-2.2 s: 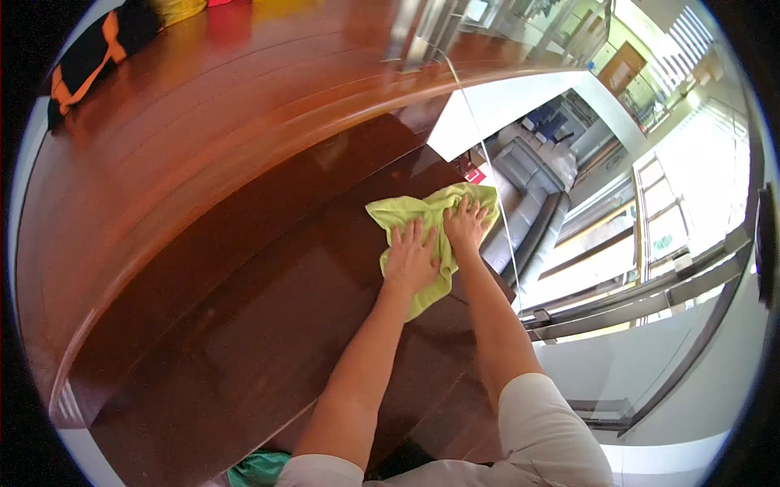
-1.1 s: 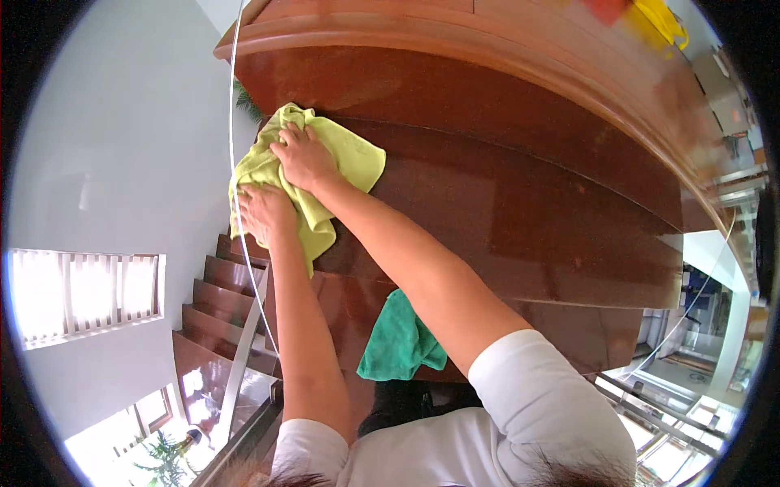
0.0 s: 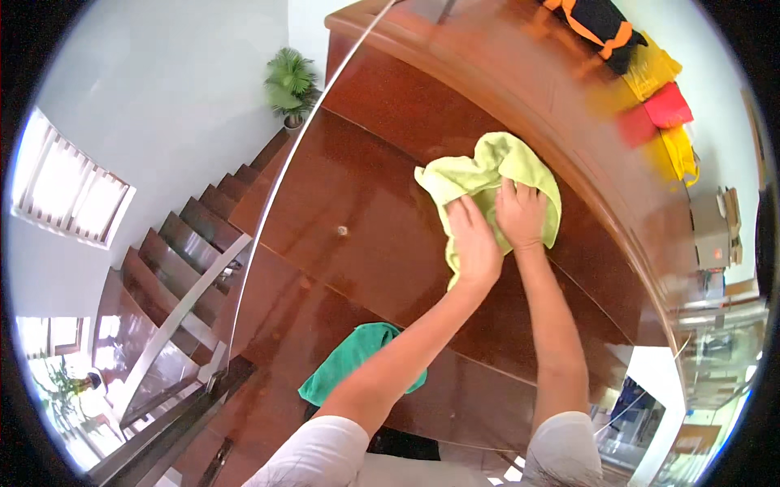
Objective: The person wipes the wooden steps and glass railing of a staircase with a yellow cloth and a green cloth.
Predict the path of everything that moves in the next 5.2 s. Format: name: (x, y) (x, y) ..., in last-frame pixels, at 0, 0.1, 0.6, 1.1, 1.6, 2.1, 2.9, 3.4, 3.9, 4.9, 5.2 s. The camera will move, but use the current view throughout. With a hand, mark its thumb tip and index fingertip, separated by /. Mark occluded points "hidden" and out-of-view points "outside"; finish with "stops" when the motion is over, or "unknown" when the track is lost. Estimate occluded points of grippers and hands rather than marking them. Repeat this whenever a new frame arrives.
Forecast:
yellow cloth: (487, 183) (482, 170) (353, 94) (457, 174) (453, 151) (568, 222) (639, 303) (638, 335) (589, 297) (388, 285) (395, 256)
left hand: (480, 221)/(469, 191) (488, 210)/(468, 177) (361, 98)/(344, 87) (472, 202)/(463, 181) (442, 158)/(446, 151) (567, 238)/(580, 217) (672, 265)/(685, 255) (658, 236)/(664, 206) (648, 231)/(666, 209) (306, 310)/(290, 294) (348, 306)/(319, 276)
right hand: (502, 189)/(507, 164) (488, 178)/(488, 152) (335, 84)/(324, 65) (493, 204)/(483, 184) (457, 172)/(450, 151) (577, 256)/(585, 239) (650, 297)/(653, 296) (626, 319)/(630, 322) (597, 300)/(590, 301) (391, 279)/(397, 234) (365, 278)/(363, 239)

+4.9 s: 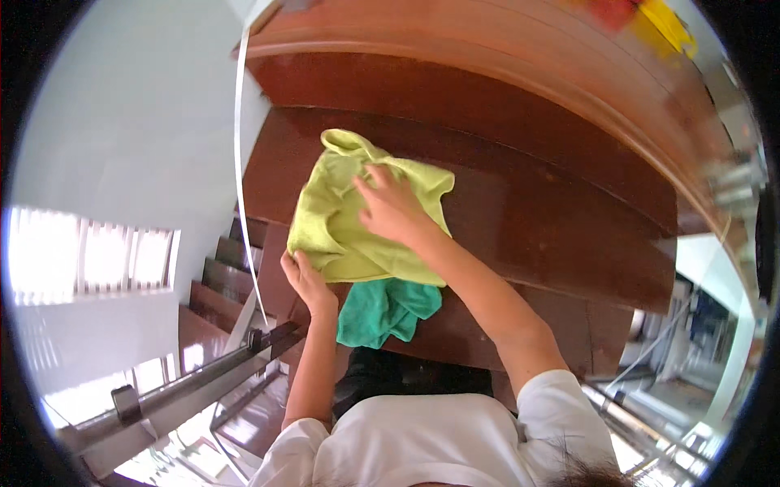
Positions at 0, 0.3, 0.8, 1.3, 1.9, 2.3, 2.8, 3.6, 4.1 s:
yellow cloth: (363, 217) (367, 195) (315, 157) (380, 172) (642, 262) (642, 288) (603, 275) (350, 207) (324, 207)
left hand: (307, 251)/(296, 244) (345, 244)/(315, 226) (289, 159)/(264, 159) (372, 181)/(351, 161) (644, 270)/(648, 247) (647, 298)/(657, 286) (579, 300)/(610, 284) (314, 216)/(319, 185) (289, 222)/(274, 203)
right hand: (360, 211)/(356, 177) (351, 218)/(339, 190) (276, 145)/(265, 127) (367, 153)/(371, 131) (651, 254)/(660, 244) (659, 294)/(665, 304) (606, 300)/(623, 298) (350, 244)/(350, 198) (309, 249)/(304, 205)

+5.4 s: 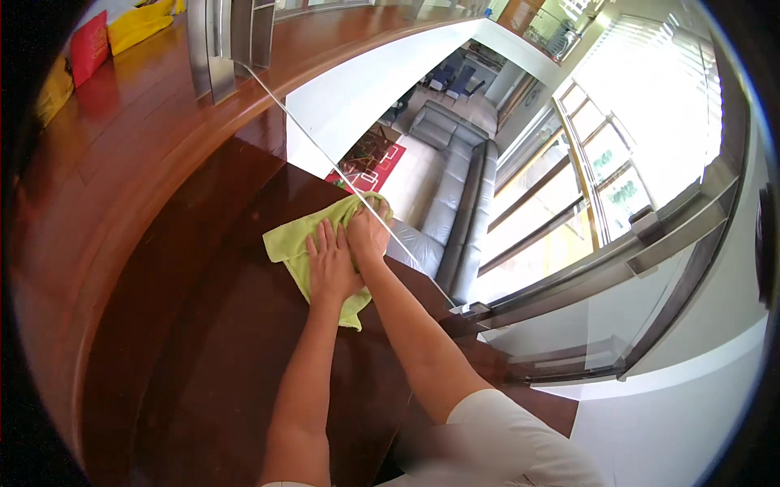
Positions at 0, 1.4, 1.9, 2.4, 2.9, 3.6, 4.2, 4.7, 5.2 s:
yellow cloth: (327, 243) (221, 479) (219, 469) (210, 479) (218, 465) (218, 473) stops
left hand: (367, 271)/(336, 225) outside outside unknown
right hand: (362, 208)/(371, 199) (266, 468)/(225, 436) (255, 448)/(227, 420) (247, 458)/(217, 433) (255, 446)/(225, 417) (258, 463)/(232, 434) (255, 459)/(230, 432) stops

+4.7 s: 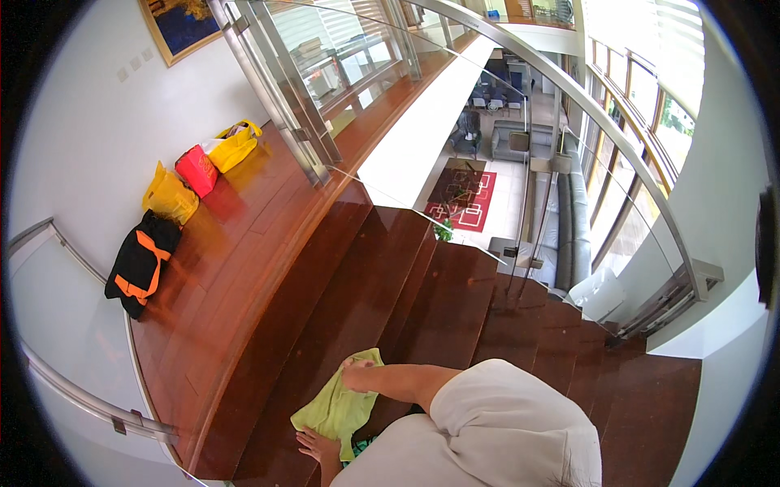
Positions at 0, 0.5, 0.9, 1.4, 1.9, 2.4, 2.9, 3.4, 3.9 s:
yellow cloth: (338, 405) (335, 405) (346, 403) (339, 396) (315, 449) outside (279, 486) (275, 479) (303, 402)
right hand: (370, 390)/(358, 377) (367, 391)/(353, 377) (377, 388)/(363, 375) (372, 370)/(350, 360) (347, 435)/(321, 425) outside (271, 476)/(256, 466) (274, 458)/(263, 443) (309, 388)/(296, 368)

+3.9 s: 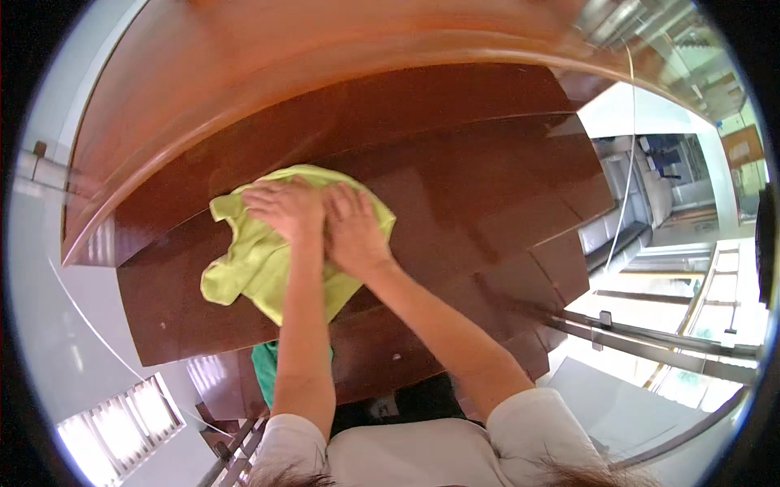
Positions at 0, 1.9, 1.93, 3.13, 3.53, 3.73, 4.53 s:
yellow cloth: (296, 241) (453, 357) (447, 355) (379, 332) stops
green cloth: (268, 369) (268, 369) (268, 369) (247, 394) (166, 293) (189, 283) (189, 283)
left hand: (291, 178)/(255, 183) (438, 374)/(434, 351) (435, 372)/(429, 350) (234, 403)/(238, 377) (122, 295)/(99, 280) (177, 308)/(165, 294) unknown
right hand: (322, 232)/(327, 192) (491, 346)/(482, 332) (489, 345)/(479, 330) unknown

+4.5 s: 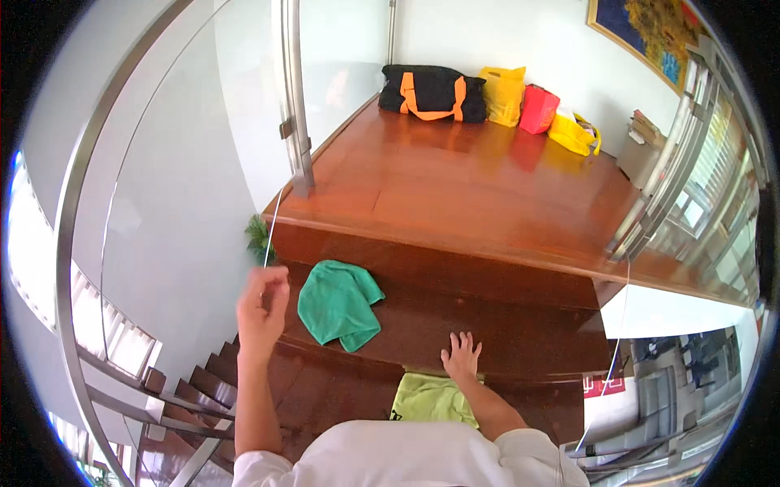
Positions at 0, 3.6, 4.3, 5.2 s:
yellow cloth: (431, 402) (431, 402) (424, 416) (509, 415)
left hand: (281, 285)/(279, 274) (270, 286)/(271, 272) (349, 316)/(342, 299) unknown
right hand: (444, 350)/(454, 334) (484, 336)/(481, 331) (424, 401)/(443, 396) (511, 404)/(524, 397)

